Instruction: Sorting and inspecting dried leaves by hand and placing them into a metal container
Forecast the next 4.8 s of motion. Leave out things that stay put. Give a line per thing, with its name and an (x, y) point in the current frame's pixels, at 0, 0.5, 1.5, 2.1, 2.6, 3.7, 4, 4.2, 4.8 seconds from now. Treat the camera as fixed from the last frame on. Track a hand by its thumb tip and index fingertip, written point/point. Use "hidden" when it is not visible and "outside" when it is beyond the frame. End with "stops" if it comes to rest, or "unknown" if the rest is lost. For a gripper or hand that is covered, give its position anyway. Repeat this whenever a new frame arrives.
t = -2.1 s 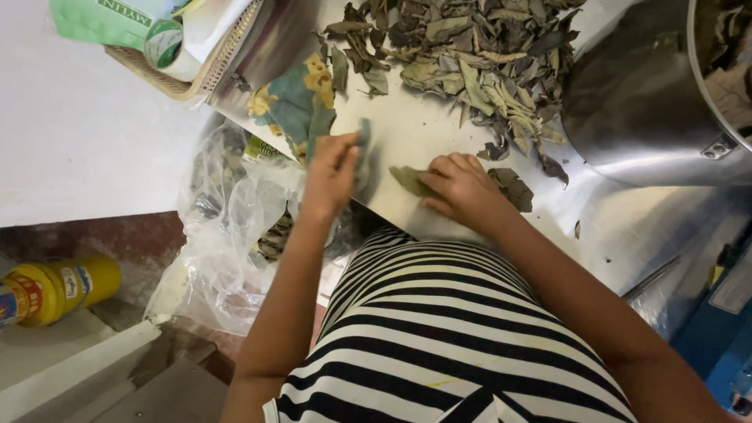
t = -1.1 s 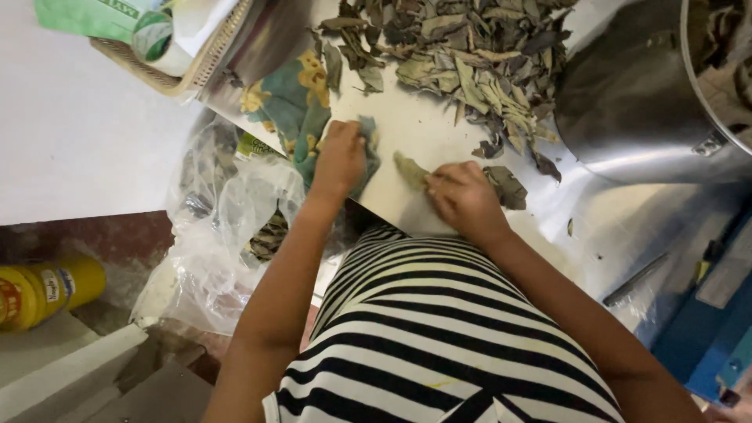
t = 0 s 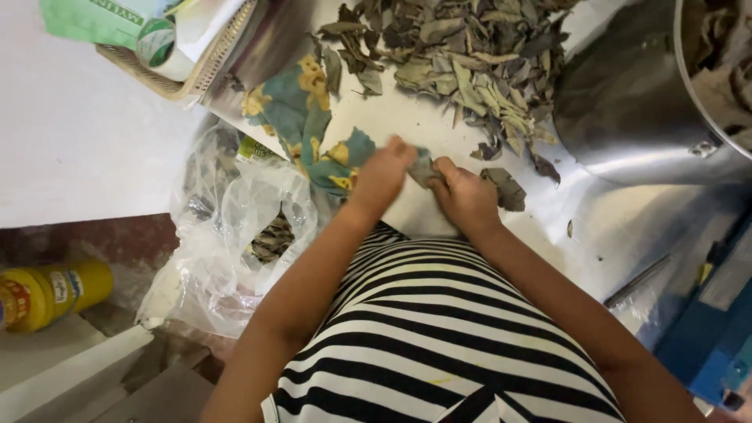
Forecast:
teal cloth with yellow flowers: (310, 132) (309, 127) (301, 120) (313, 130) (302, 112) (298, 115) (296, 119) stops
pale green dried leaf: (424, 172) (422, 170) (413, 157) (423, 175) (415, 161) hidden hidden hidden hidden
narrow olive-green dried leaf: (466, 88) (466, 88) (466, 88) (466, 88) (466, 88) (466, 88) (466, 88) (466, 80) (491, 64)
left hand: (409, 160)/(409, 157) (409, 158)/(411, 154) (384, 138)/(388, 135) (434, 167)/(431, 180) (361, 131)/(362, 133) (339, 141)/(337, 130) (345, 167)/(344, 158) (349, 167)/(345, 161) (349, 171)/(350, 166)
right hand: (432, 184)/(437, 174) (431, 184)/(438, 179) (431, 187)/(427, 166) (445, 190)/(437, 188) (439, 192)/(435, 186) (667, 128)/(642, 127) (461, 124)/(458, 114) (469, 117)/(479, 98) (498, 90)/(504, 90)

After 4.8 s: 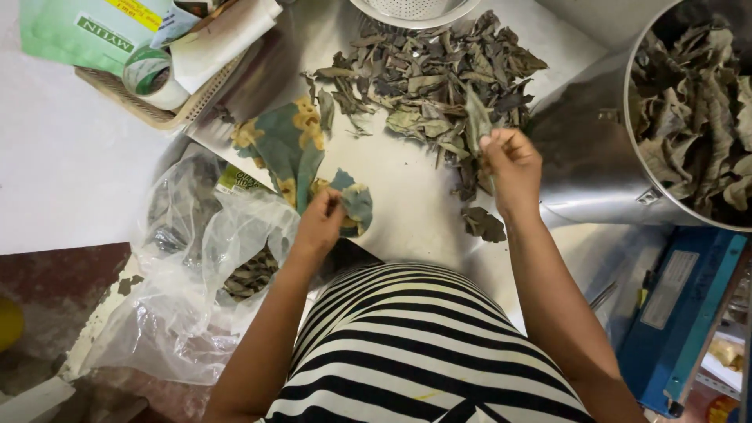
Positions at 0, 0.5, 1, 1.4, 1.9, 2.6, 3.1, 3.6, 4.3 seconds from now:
teal cloth with yellow flowers: (296, 159) (298, 152) (298, 161) (298, 150) (298, 150) (301, 153) (295, 146) (315, 153) (319, 153)
narrow olive-green dried leaf: (477, 118) (403, 197) (411, 208) (406, 202) (404, 203) (404, 204) (416, 187) (424, 196) hidden
left hand: (343, 206)/(343, 201) (344, 171)/(341, 177) (402, 198)/(400, 200) (391, 187)/(391, 194) (377, 183)/(379, 183) (355, 177)/(359, 171) (361, 198)/(363, 171) (396, 183)/(397, 179) (422, 210)/(435, 202)
right hand: (484, 140)/(489, 140) (419, 205)/(420, 203) (418, 207)/(417, 204) (419, 209)/(417, 208) (419, 210)/(418, 208) (421, 205)/(424, 200) (426, 191)/(423, 186) (425, 201)/(425, 191) (418, 209)/(416, 201)

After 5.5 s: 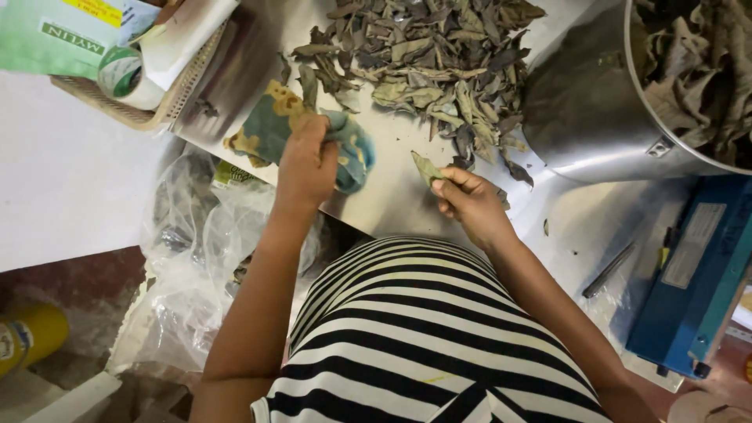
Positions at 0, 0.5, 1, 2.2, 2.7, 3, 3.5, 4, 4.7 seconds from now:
left hand: (334, 141)/(334, 125) (408, 186)/(425, 172) (381, 172)/(389, 155) (339, 157)/(346, 146) (411, 186)/(418, 174) (419, 186)/(424, 174) (413, 184)/(417, 171) (418, 188)/(427, 179) (348, 173)/(342, 164)
right hand: (436, 186)/(433, 177) (426, 205)/(420, 194) (429, 195)/(426, 175) (454, 172)/(444, 166) (431, 178)/(421, 157) (436, 181)/(426, 162) (436, 180)/(424, 161) (435, 188)/(421, 169) (440, 191)/(425, 174)

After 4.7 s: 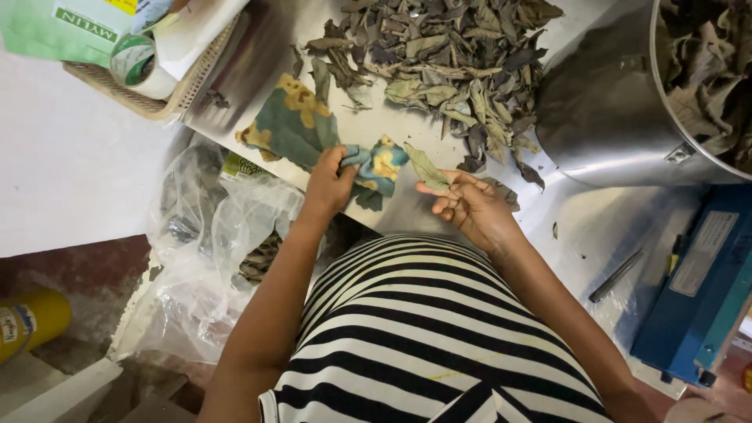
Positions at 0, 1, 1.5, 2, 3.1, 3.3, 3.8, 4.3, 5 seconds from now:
left hand: (357, 169)/(351, 159) (417, 185)/(424, 183) (422, 182)/(431, 184) (385, 164)/(384, 149) (423, 185)/(432, 180) (422, 181)/(431, 177) (415, 176)/(425, 173) (407, 171)/(422, 162) (427, 191)/(435, 191)
right hand: (450, 190)/(435, 171) (435, 191)/(432, 180) (435, 193)/(434, 185) (439, 185)/(437, 183) (436, 180)/(435, 180) (439, 181)/(437, 177) (441, 182)/(435, 179) stops

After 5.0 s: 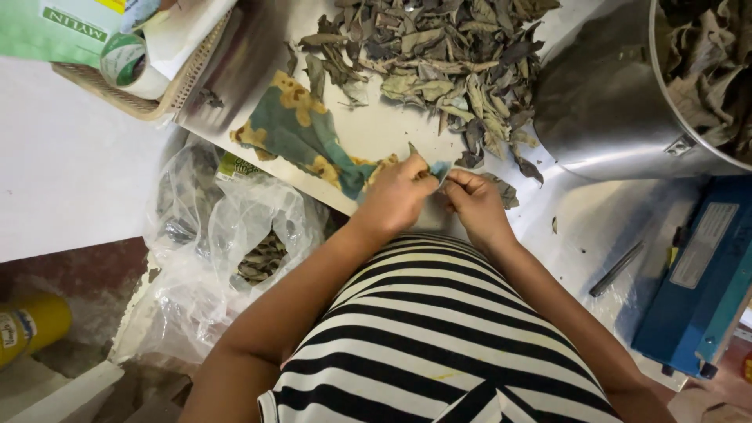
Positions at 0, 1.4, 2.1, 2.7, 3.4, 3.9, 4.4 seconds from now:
narrow olive-green dried leaf: (422, 161) (432, 182) (426, 179) (431, 188) (430, 186) (423, 190) (432, 200)
left hand: (426, 189)/(435, 189) (403, 181)/(421, 172) (407, 190)/(406, 180) (416, 196)/(425, 190) (410, 192)/(426, 185) (403, 179)/(413, 174) (418, 188)/(421, 188)
right hand: (442, 183)/(435, 175) (433, 187)/(429, 182) (432, 189)/(429, 187) (436, 186)/(434, 189) (435, 188)/(428, 185) stops

